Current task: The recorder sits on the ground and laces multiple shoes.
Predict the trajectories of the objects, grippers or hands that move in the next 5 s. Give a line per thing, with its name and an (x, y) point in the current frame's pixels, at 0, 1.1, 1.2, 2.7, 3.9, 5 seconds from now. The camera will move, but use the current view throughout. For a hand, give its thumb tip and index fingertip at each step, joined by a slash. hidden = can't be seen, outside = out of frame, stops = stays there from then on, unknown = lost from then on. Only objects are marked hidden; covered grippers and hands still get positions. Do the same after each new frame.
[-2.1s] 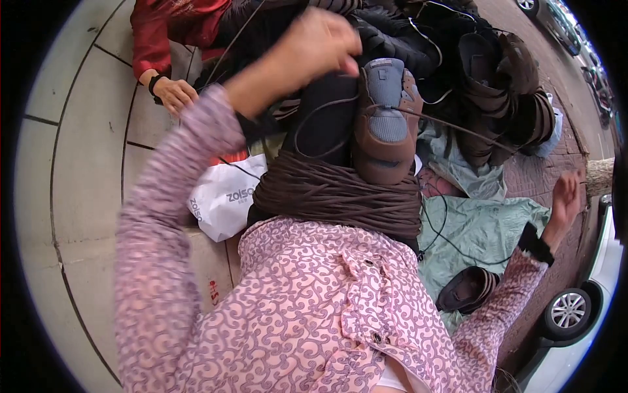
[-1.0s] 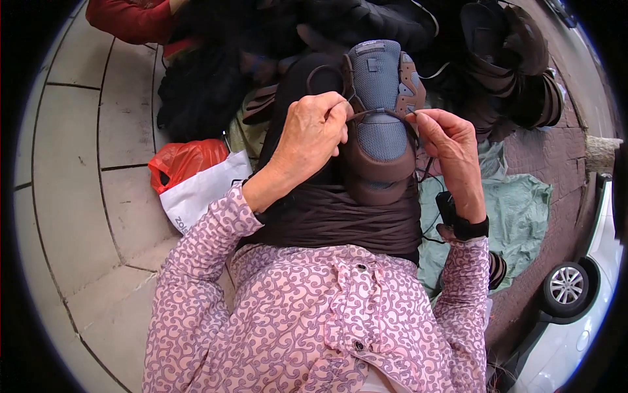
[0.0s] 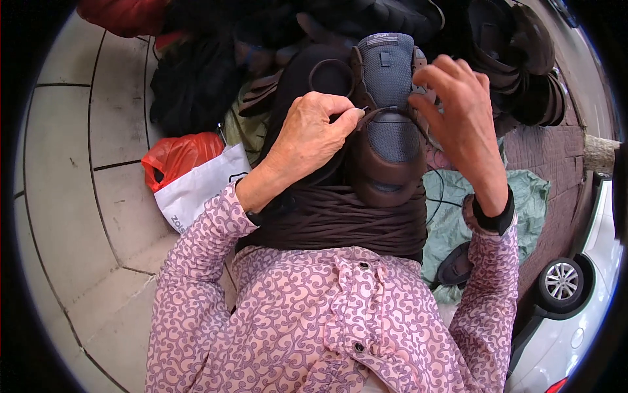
brown and blue shoe upper: (389, 108) (404, 127) (404, 126) (424, 148) (405, 115) (402, 133)
brown shoelace: (387, 109) (383, 112) (383, 111) (395, 153) (401, 109) (417, 126)
left hand: (357, 111)/(351, 121) (377, 118)/(367, 117) (374, 112)/(366, 109) (386, 136)/(391, 120) (374, 135)/(376, 130) (411, 108)/(416, 100)
right hand: (424, 92)/(426, 82) (393, 107)/(382, 98) (393, 108)/(383, 99) (408, 125)/(405, 116) (508, 56)/(509, 55) (429, 129)/(426, 126)

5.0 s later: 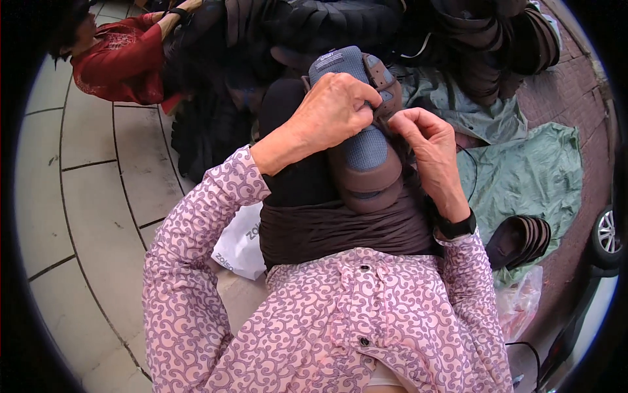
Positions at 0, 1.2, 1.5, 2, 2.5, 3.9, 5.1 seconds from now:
brown and blue shoe upper: (363, 136) (351, 123) (350, 126) (357, 134) (349, 122) (358, 120) (354, 120)
brown shoelace: (381, 122) (351, 122) (356, 121) (369, 122) (350, 114) (347, 110) (343, 109)
left hand: (367, 108)/(374, 97) (318, 82)/(323, 80) (333, 113)/(342, 99) (356, 110)/(352, 105) (272, 100)/(268, 99) (298, 120)/(305, 99) (253, 79)/(267, 91)
right hand: (392, 121)/(391, 119) (371, 136)/(375, 121) (375, 131)/(379, 121) (380, 124)/(382, 110) (376, 119)/(362, 96) (365, 80)/(360, 73) (376, 102)/(364, 92)

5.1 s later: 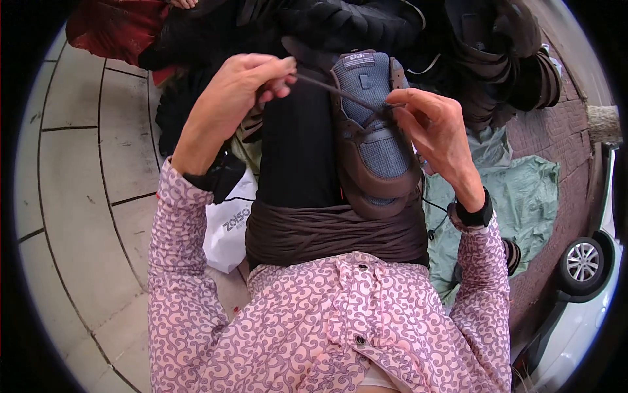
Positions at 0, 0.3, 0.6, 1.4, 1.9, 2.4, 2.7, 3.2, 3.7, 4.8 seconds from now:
brown shoelace: (371, 112) (366, 113) (363, 124) (375, 118) (370, 121) (372, 116) (372, 110) (370, 114) (373, 117) (369, 119)
left hand: (287, 61)/(294, 77) (200, 100)/(215, 109) (192, 138)/(197, 160) (123, 180)/(127, 168) (58, 177)/(61, 156) (76, 168)/(79, 150) (270, 98)/(280, 99) (334, 121)/(328, 120) stops
right hand: (401, 112)/(393, 100) (397, 100)/(396, 95) (391, 112)/(388, 103) (451, 129)/(453, 129) (532, 121)/(528, 114) (543, 110)/(541, 106) (550, 171)/(550, 174) (509, 201)/(508, 196) (439, 131)/(432, 126) (380, 92)/(374, 81)

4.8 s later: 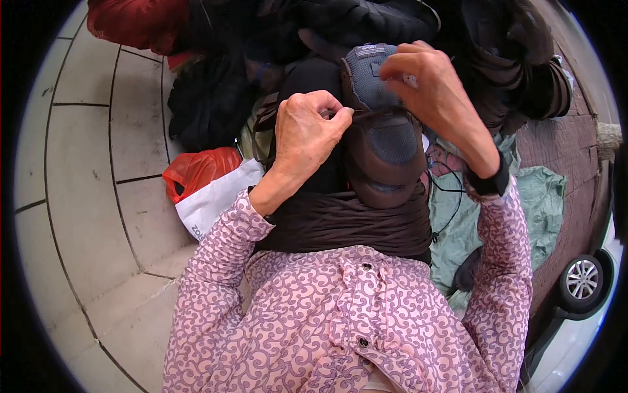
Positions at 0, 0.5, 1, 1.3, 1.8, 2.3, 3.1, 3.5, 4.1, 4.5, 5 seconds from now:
brown and blue shoe upper: (383, 116) (383, 121) (380, 126) (381, 136) (387, 123) (375, 127) (383, 129) (381, 124) (392, 132) stops
brown shoelace: (379, 112) (371, 110) (370, 111) (355, 104) (400, 109) (401, 105) (411, 114) (384, 118) (384, 128) (378, 129) (377, 132)
left hand: (346, 109)/(338, 113) (348, 113)/(342, 116) (347, 111)/(339, 114) (347, 105)/(341, 107) (390, 86)/(393, 81) (391, 96)/(396, 92) (398, 99)/(394, 97) (273, 55)/(277, 51) (299, 95)/(316, 76) (316, 101)/(323, 90) (317, 102)/(322, 92)
right hand: (392, 85)/(385, 74) (369, 99)/(360, 91) (364, 107)/(350, 97) (373, 95)/(364, 92) (422, 100)/(421, 101) (408, 107)/(412, 106) (437, 115)/(437, 118) (454, 109)/(456, 111) (424, 129)/(429, 119) (423, 118)/(427, 107) (428, 127)/(428, 114)

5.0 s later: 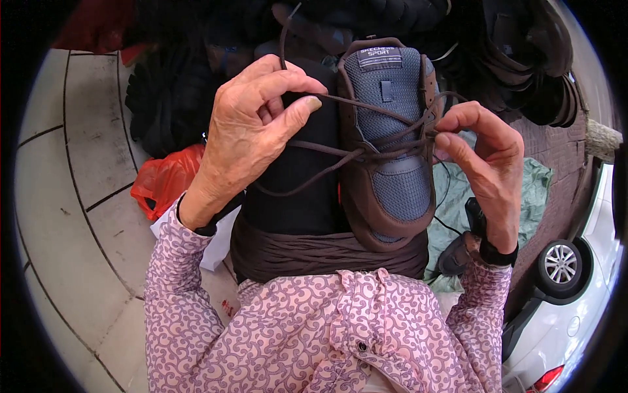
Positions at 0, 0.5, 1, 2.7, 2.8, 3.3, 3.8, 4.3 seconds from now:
brown shoelace: (381, 143) (379, 139) (375, 125) (389, 116) (387, 114) (382, 120) (380, 119) (385, 116)
left hand: (310, 103)/(316, 91) (256, 80)/(260, 75) (137, 98)/(138, 96) (353, 93)/(362, 82) (360, 90)/(363, 82) (349, 108)/(334, 105) (325, 116)/(315, 115) (231, 75)/(250, 85)
right hand: (437, 141)/(439, 127) (435, 135)/(442, 123) (421, 130)/(422, 110) (446, 92)/(443, 74) (408, 119)/(412, 101) (409, 99)/(416, 92) (411, 100)/(413, 89) (425, 111)/(423, 104)

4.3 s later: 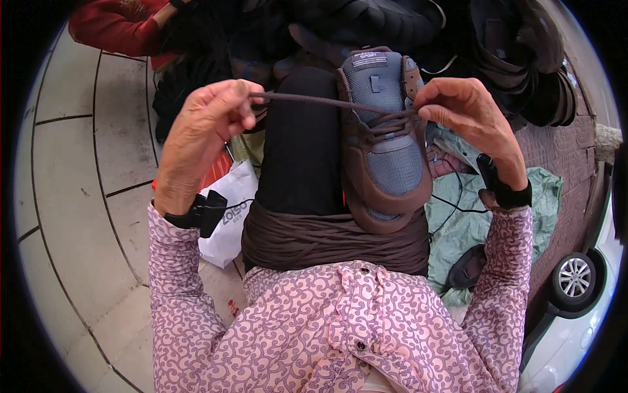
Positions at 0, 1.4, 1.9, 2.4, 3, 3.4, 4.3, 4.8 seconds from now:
brown and blue shoe upper: (386, 131) (403, 123) (403, 123) (403, 123) (403, 123) (403, 123) (401, 128) (399, 128)
brown shoelace: (383, 120) (378, 114) (391, 107) (398, 110) (393, 105) (392, 110) (368, 118) (363, 116)
left hand: (249, 85)/(264, 94) (304, 238)/(292, 234) (80, 208)/(84, 212) (51, 190)/(52, 156) (347, 81)/(347, 85) (360, 107)/(357, 112) (356, 105)/(348, 115) (354, 104)/(346, 116)
right hand: (421, 115)/(420, 109) (509, 105)/(503, 93) (526, 125)/(524, 120) (446, 101)/(441, 100) (435, 100)/(432, 100) (434, 96)/(433, 96) (381, 93)/(380, 83) (373, 98)/(368, 87)

